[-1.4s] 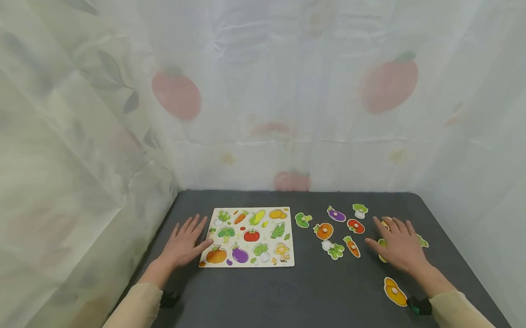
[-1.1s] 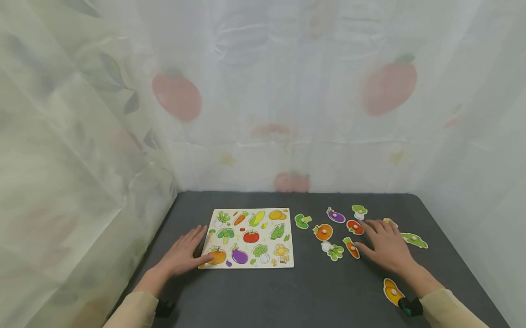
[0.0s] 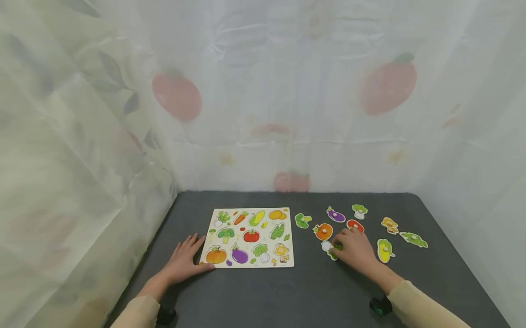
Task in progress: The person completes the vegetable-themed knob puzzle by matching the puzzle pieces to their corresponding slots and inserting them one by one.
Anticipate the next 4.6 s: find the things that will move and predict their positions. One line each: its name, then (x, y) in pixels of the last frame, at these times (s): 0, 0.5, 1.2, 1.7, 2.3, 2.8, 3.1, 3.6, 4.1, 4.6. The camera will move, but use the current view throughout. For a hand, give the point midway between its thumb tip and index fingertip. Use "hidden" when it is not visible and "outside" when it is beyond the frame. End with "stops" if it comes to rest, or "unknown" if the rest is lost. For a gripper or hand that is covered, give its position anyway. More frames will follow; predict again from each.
white radish puzzle piece with green leaves: (331, 250) (331, 249) (331, 249) (333, 251) (333, 250) (332, 250) (332, 250) (312, 230) (274, 220) (250, 220)
right hand: (327, 251) (327, 250) (328, 251) (328, 252) (328, 253) (328, 252) (328, 252) (308, 232) (268, 221) (244, 221)

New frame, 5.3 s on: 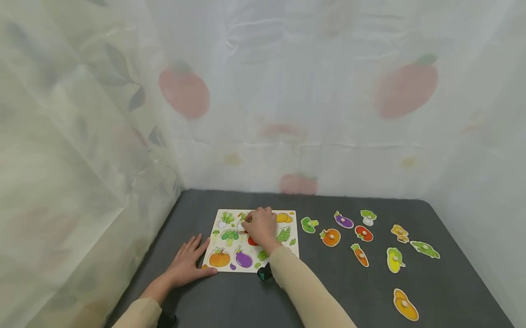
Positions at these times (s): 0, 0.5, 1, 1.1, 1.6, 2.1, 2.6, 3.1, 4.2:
white radish puzzle piece with green leaves: (243, 221) (232, 222) (226, 220) stops
right hand: (237, 224) (226, 224) (222, 221) (221, 221) (220, 220) (218, 219) (218, 220) (231, 208) (302, 215)

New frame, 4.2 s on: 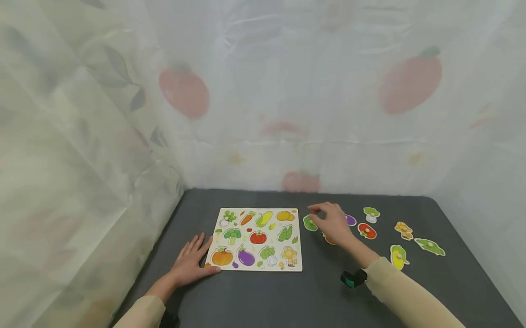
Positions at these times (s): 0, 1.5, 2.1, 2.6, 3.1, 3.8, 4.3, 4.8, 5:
orange carrot puzzle piece: (362, 252) (362, 252) (362, 252) (362, 253) (362, 253) (362, 252) (361, 249) (345, 240) (336, 236)
right hand: (303, 213) (359, 255) (359, 254) (359, 255) (359, 255) (358, 255) (356, 252) (341, 244) (332, 240)

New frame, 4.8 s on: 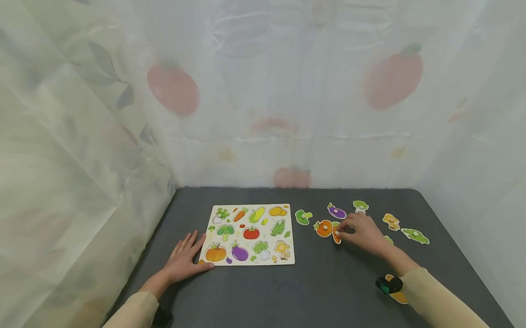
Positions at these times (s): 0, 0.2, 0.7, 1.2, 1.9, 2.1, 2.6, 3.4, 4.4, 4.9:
orange carrot puzzle piece: (336, 232) (327, 229) (305, 225) (281, 220) (259, 213) (254, 211) (242, 213) stops
right hand: (332, 236) (323, 233) (300, 227) (275, 223) (253, 214) (248, 213) (241, 213) (234, 217) stops

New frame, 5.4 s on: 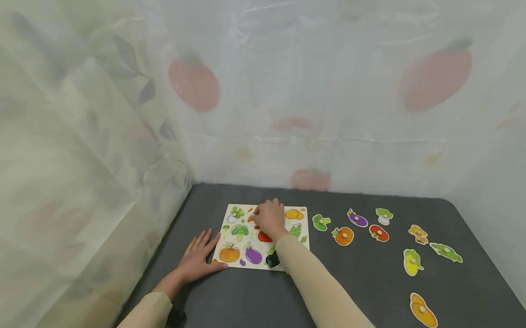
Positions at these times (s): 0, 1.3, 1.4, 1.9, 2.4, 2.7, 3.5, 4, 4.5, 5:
right hand: (248, 218) (300, 206) (307, 207) (346, 211) (384, 219) (396, 237) (407, 261) stops

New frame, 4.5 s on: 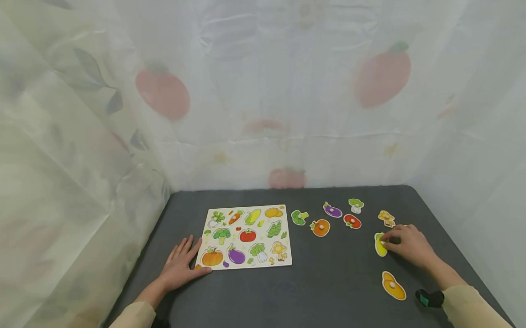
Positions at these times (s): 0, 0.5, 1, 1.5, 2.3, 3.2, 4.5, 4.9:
yellow corn puzzle piece: (381, 244) (382, 244) (379, 242) (379, 243) (378, 243) (377, 240) (289, 216) (268, 217)
right hand: (378, 246) (378, 246) (377, 245) (376, 245) (375, 244) (374, 243) (284, 217) (265, 217)

